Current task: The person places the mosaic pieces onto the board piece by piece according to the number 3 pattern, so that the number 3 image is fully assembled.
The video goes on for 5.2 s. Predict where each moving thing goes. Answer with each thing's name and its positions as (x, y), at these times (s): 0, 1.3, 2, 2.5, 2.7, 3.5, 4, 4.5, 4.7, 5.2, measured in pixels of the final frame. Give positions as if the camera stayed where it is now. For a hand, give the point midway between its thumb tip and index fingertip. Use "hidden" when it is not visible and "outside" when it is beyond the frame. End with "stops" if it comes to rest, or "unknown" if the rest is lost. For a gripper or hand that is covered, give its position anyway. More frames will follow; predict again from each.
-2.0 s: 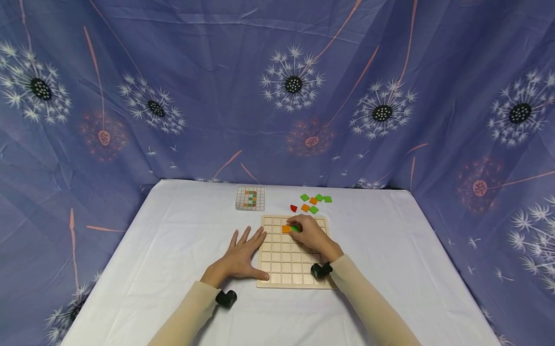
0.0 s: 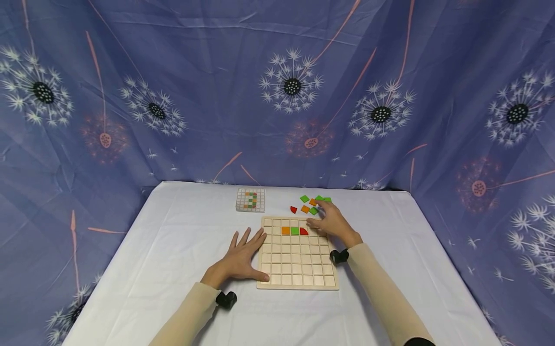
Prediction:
green square tile: (314, 210) (314, 210) (314, 211) (315, 211) (318, 212) (318, 223) (315, 228) (310, 234) (308, 235) (306, 237)
right hand: (312, 211) (314, 211) (315, 212) (317, 212) (319, 213) (319, 224) (316, 229) (311, 236) (310, 237) (307, 239)

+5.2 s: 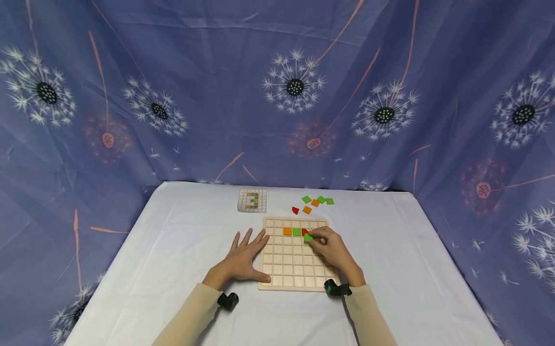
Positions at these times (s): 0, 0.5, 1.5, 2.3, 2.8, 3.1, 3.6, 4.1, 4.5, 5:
right hand: (309, 240) (309, 239) (307, 243) (308, 242) (308, 238) (310, 234) (316, 214) (316, 209) (312, 208) (307, 209)

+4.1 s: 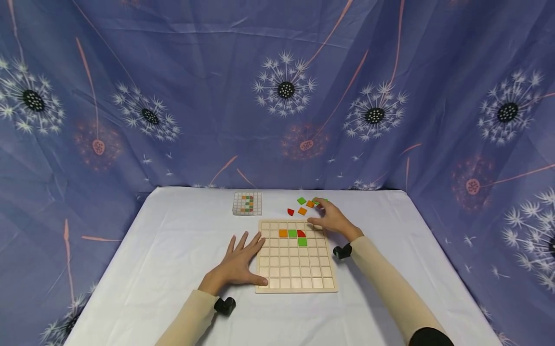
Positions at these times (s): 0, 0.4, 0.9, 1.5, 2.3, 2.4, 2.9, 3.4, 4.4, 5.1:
orange square tile: (302, 211) (302, 211) (302, 211) (302, 211) (303, 212) (303, 212) (306, 218) (306, 231) (305, 247) (304, 251)
right hand: (311, 210) (306, 209) (302, 211) (304, 212) (304, 213) (304, 214) (307, 219) (307, 234) (307, 250) (306, 255)

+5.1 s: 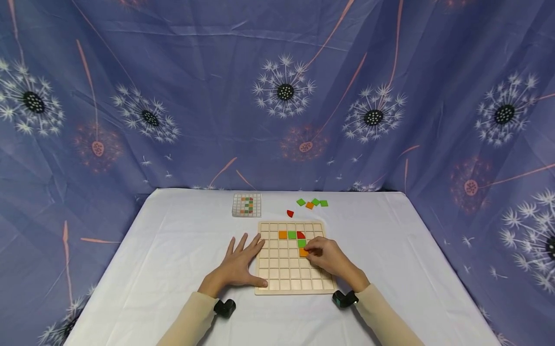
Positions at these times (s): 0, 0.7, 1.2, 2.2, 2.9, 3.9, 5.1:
right hand: (305, 256) (305, 256) (305, 257) (305, 245) (313, 222) (324, 204) (324, 208)

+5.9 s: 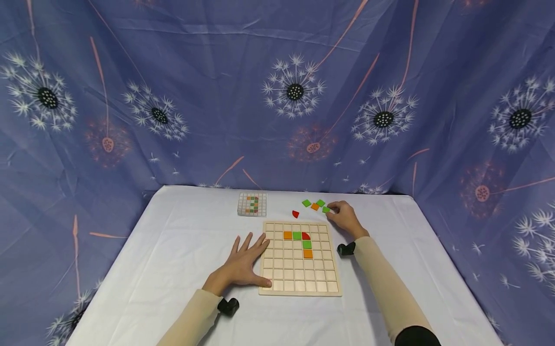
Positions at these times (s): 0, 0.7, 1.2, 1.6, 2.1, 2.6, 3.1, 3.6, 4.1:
green square tile: (326, 210) (327, 216) (323, 227) (316, 233) (309, 239) (306, 245) (307, 245) (304, 248) (302, 250)
right hand: (328, 211) (328, 218) (323, 230) (316, 237) (309, 243) (306, 248) (307, 249) (305, 251) (302, 255)

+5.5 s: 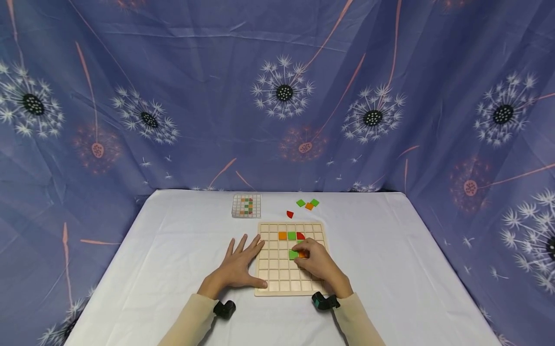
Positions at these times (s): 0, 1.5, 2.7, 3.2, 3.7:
right hand: (294, 258) (293, 257) (307, 221) (315, 205) (318, 203)

